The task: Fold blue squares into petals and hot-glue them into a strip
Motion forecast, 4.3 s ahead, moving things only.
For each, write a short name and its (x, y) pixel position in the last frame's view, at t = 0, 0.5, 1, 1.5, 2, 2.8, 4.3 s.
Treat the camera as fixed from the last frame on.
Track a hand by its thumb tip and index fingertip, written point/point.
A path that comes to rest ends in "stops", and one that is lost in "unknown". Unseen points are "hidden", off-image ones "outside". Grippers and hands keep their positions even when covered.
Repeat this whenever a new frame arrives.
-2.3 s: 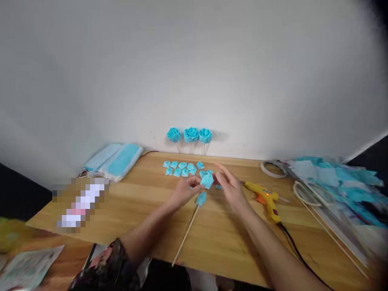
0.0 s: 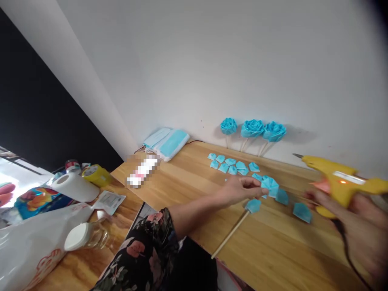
yellow hot glue gun: (339, 183) (306, 181) (304, 182) (362, 178) outside outside outside
folded blue petal: (270, 185) (270, 196) (272, 196) (258, 178) (264, 183) (270, 187) (290, 219)
left hand: (273, 193)/(260, 193) (273, 198)/(264, 202) (275, 200)/(268, 201) (259, 182)/(252, 188) (263, 186)/(256, 192) (265, 186)/(264, 187) (245, 173)/(250, 172)
right hand: (308, 191)/(310, 187) (285, 197)/(286, 189) (280, 197)/(286, 193) (336, 187)/(334, 186) outside (275, 185)/(269, 179) (298, 195)/(292, 195)

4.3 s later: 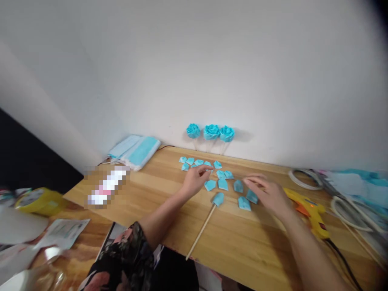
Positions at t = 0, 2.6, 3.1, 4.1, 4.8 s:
stack of loose blue face masks: (124, 147) (128, 143) (130, 142) (126, 124) hidden
plastic pack of blue masks: (143, 151) (143, 151) (146, 151) (126, 145) hidden
left hand: (208, 172)/(213, 170) (131, 148)/(131, 141) (127, 148)/(128, 138) (119, 132)/(119, 120) unknown

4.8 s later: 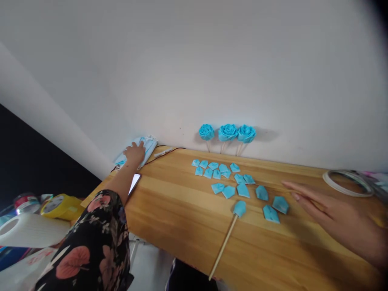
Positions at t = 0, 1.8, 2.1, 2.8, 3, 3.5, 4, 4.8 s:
right hand: (295, 199)/(279, 183) outside/(384, 213) outside outside outside outside (251, 189)/(244, 174) (214, 167)/(210, 159)

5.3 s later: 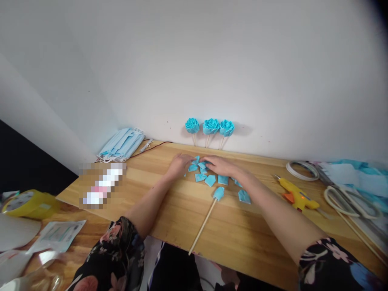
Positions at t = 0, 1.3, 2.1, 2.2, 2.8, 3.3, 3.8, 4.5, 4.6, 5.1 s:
folded blue petal: hidden hidden hidden hidden (226, 162) (226, 171) (228, 171) (224, 170) (230, 167) (232, 167)
left hand: (190, 161)/(196, 160) (198, 166)/(200, 163) (203, 160)/(204, 159) (200, 157)/(200, 159) (199, 157)/(202, 153) (224, 176)/(222, 177) (223, 174)/(219, 178) (216, 167)/(216, 169) (201, 155)/(202, 153) (179, 162)/(177, 162)
right hand: (206, 164)/(198, 161) (248, 172)/(247, 171) (215, 163)/(215, 163) (211, 163)/(212, 163) (231, 163)/(231, 157) (230, 173)/(226, 164) (227, 172)/(224, 164) (232, 168)/(230, 160) (236, 165)/(236, 159) (239, 163)/(236, 163)

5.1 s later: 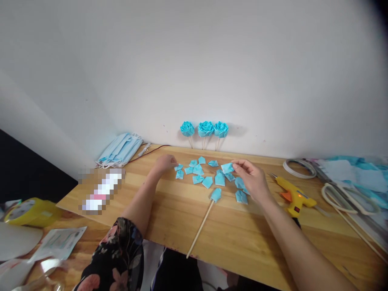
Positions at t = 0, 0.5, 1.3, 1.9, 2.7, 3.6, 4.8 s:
folded blue petal: (227, 168) (226, 176) hidden hidden hidden hidden hidden
folded blue petal: (178, 167) (195, 157) (227, 167) (230, 175) (229, 177) hidden hidden
folded blue petal: (179, 175) (179, 175) (179, 175) (179, 175) (209, 176) (220, 175) (227, 182)
left hand: (176, 165)/(175, 165) (191, 155)/(189, 157) (202, 162)/(202, 154) (180, 172)/(179, 172) (212, 170)/(206, 167) (219, 181)/(212, 183) (194, 163)/(196, 163)
right hand: (233, 164)/(231, 164) (228, 168)/(223, 161) (233, 165)/(230, 158) (233, 170)/(235, 165) (234, 170)/(226, 168) (227, 169)/(221, 164) (228, 173)/(224, 176)

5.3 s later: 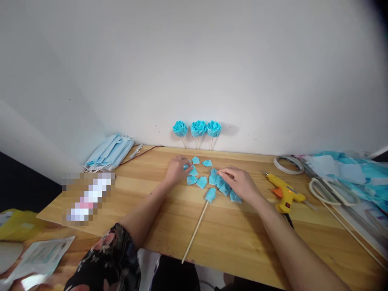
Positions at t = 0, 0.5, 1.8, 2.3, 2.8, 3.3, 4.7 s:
folded blue petal: (186, 167) (205, 167) (213, 174) (216, 174) (214, 175) (215, 175) (219, 178)
left hand: (191, 167)/(191, 167) (205, 168)/(203, 170) (209, 174)/(208, 176) (218, 182)/(214, 184) (213, 181)/(206, 184) (213, 184)/(208, 186) (206, 168)/(208, 174)
right hand: (220, 173)/(217, 177) (207, 170)/(203, 162) (218, 177)/(213, 166) (220, 176)/(216, 164) (224, 171)/(217, 165) (221, 175)/(216, 165) (224, 173)/(219, 168)

